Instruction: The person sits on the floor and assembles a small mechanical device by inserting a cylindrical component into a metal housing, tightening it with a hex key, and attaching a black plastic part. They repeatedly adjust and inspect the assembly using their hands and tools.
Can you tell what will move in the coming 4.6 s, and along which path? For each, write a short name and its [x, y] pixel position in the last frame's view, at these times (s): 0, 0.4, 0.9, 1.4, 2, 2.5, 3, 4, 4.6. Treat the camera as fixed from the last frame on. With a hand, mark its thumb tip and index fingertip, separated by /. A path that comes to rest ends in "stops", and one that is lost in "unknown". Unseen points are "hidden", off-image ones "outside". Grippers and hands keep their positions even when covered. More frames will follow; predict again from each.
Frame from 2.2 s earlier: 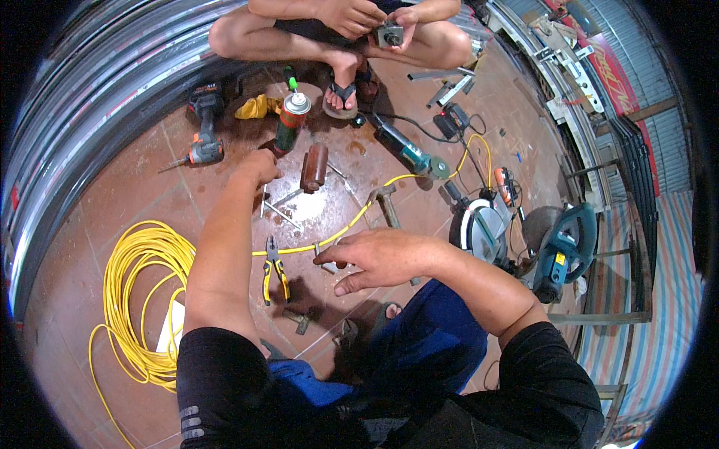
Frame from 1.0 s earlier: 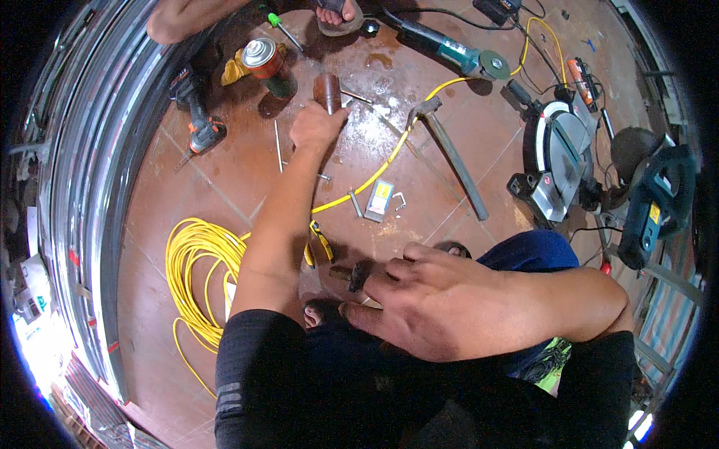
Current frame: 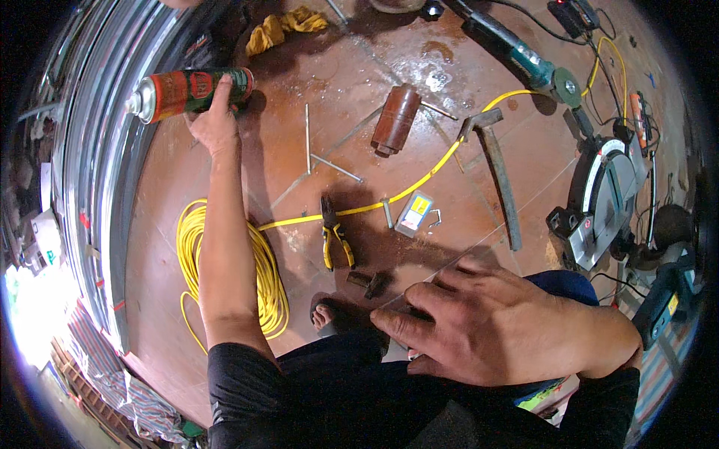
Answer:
orange and green spray can: [191, 92] [218, 128] stops
yellow rag: [284, 28] [284, 28] [284, 28] [284, 28] [284, 28] [284, 28] [284, 28] [470, 158] [471, 156]
left hand: [224, 75]/[210, 82] [263, 124]/[241, 125] [302, 202]/[290, 202] [281, 166]/[276, 148] [399, 22]/[399, 30] outside [394, 39]/[382, 21] [476, 158]/[467, 138] [376, 13]/[369, 3]
right hand: [422, 356]/[391, 313] [396, 369]/[359, 333] [413, 374]/[392, 356] [427, 396]/[422, 377] [485, 341]/[493, 286] [489, 333]/[514, 288] [495, 329]/[522, 281] [500, 309]/[525, 258] [501, 333]/[526, 288]

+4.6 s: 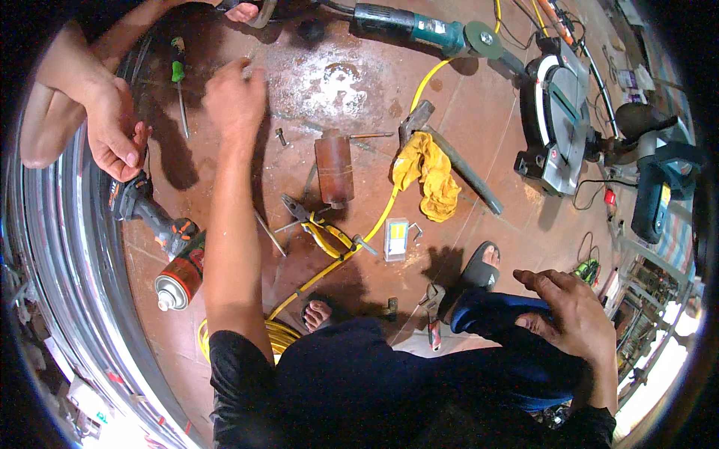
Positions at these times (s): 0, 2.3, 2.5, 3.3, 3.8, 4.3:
small dark metal pin: [281, 138] [262, 155] [268, 156] [274, 156] stops
left hand: [258, 67]/[245, 58] [244, 179]/[244, 164] [247, 170]/[250, 158] [268, 158]/[276, 157] [271, 160]/[279, 160] [272, 161]/[282, 162]
right hand: [518, 325]/[525, 273] [273, 148]/[272, 147] [273, 150]/[271, 144] [280, 158]/[279, 157] [286, 159]/[280, 156] [285, 163]/[280, 162]

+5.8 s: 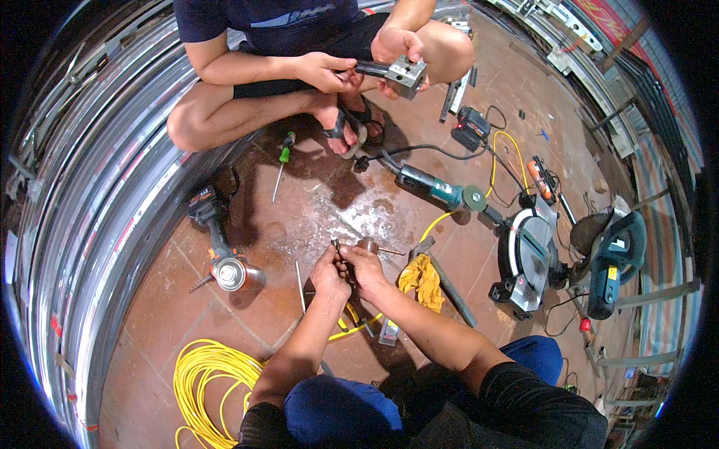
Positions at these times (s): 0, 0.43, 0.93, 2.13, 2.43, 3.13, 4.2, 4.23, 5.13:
right hand: [343, 245]/[337, 250] [342, 245]/[338, 249] [341, 244]/[335, 247] [342, 245]/[337, 248] [341, 245]/[336, 247] [343, 243]/[337, 247] [342, 241]/[337, 235] stops

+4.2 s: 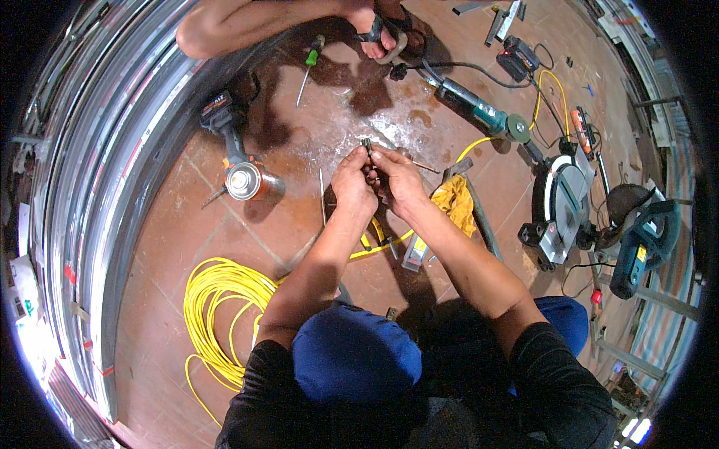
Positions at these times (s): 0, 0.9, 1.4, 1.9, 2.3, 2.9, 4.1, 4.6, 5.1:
metal block housing with shaft: outside outside outside outside outside outside outside outside [348, 89]
small dark metal pin: [368, 147] [367, 145] [369, 138] [369, 131] [372, 130] [369, 135] [374, 146] [404, 130] [419, 166]
left hand: [360, 149]/[364, 150] [358, 147]/[362, 150] [362, 142]/[362, 131] [367, 140]/[360, 125] [366, 141]/[360, 127] [360, 139]/[359, 135] [356, 137]/[364, 159] [353, 150]/[326, 136] [345, 102]/[316, 92]
right hand: [374, 153]/[369, 146] [375, 151]/[368, 145] [380, 145]/[374, 140] [382, 136]/[376, 120] [384, 136]/[383, 100] [379, 140]/[372, 131] [375, 150]/[381, 143] [411, 133]/[413, 133] [425, 166]/[424, 159]

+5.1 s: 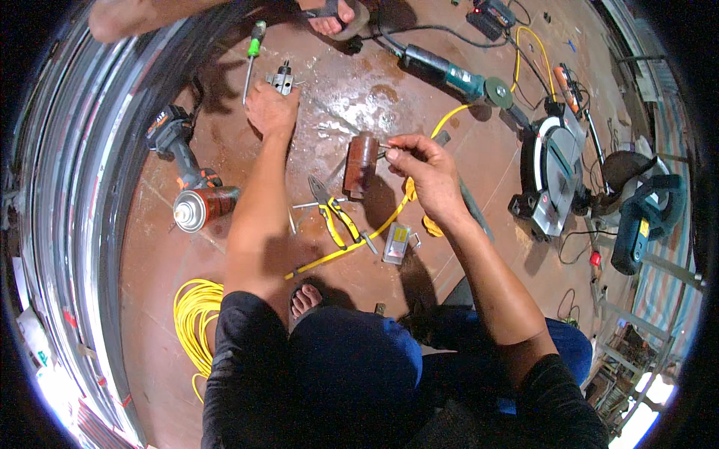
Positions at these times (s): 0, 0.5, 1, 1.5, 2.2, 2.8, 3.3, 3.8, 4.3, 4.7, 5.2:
metal block housing with shaft: [282, 81] [298, 194] [287, 202] [283, 201] stops
small dark metal pin: [384, 154] [330, 178] [320, 178] [318, 179] [313, 182] stops
left hand: [297, 88]/[264, 84] [328, 197]/[299, 171] [323, 195]/[304, 171] [323, 192]/[304, 170] [328, 191]/[303, 171] [320, 187]/[312, 177] [316, 192]/[314, 184] [315, 191]/[312, 184] [324, 188]/[312, 179] [331, 191]/[302, 171] [320, 187]/[315, 179]
right hand: [391, 153]/[390, 144] [337, 183]/[335, 173] [325, 182]/[325, 173] [324, 182]/[322, 172] [315, 187]/[324, 178] [318, 183]/[312, 175] [318, 184]/[328, 175] [322, 182]/[320, 173] [323, 182]/[322, 174] [324, 182]/[324, 173] [318, 185]/[320, 177]

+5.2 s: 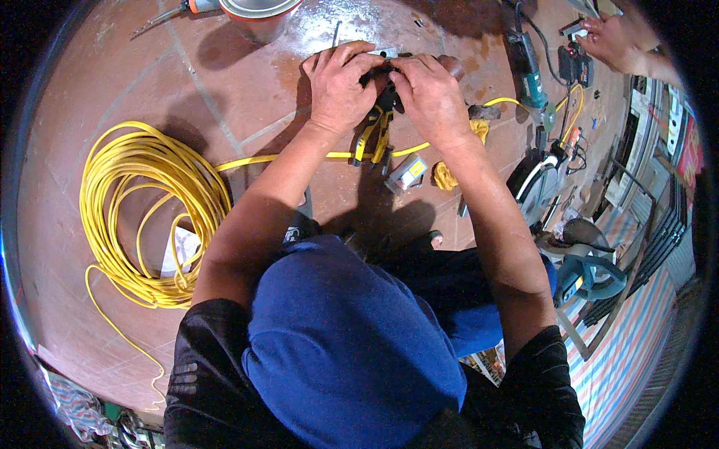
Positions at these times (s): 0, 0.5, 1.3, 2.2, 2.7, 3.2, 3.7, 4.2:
metal block housing with shaft: [382, 63] [380, 64] [374, 66] [382, 124] [376, 141] [367, 142] [364, 136] [359, 131]
small dark metal pin: [385, 68] [384, 67] [382, 63] [404, 97] [394, 125] [393, 129] [391, 131] [394, 124]
left hand: [378, 75]/[380, 63] [373, 75]/[378, 63] [375, 79]/[374, 45] [391, 124]/[392, 96] [383, 102]/[391, 110] [378, 98]/[387, 116] [365, 95]/[378, 106] [353, 88]/[370, 99]
right hand: [393, 72]/[398, 66] [393, 72]/[405, 66] [386, 73]/[406, 68] [411, 105]/[394, 120] [401, 134]/[399, 141] [398, 139]/[395, 145] [398, 119]/[388, 147] [397, 128]/[392, 122]

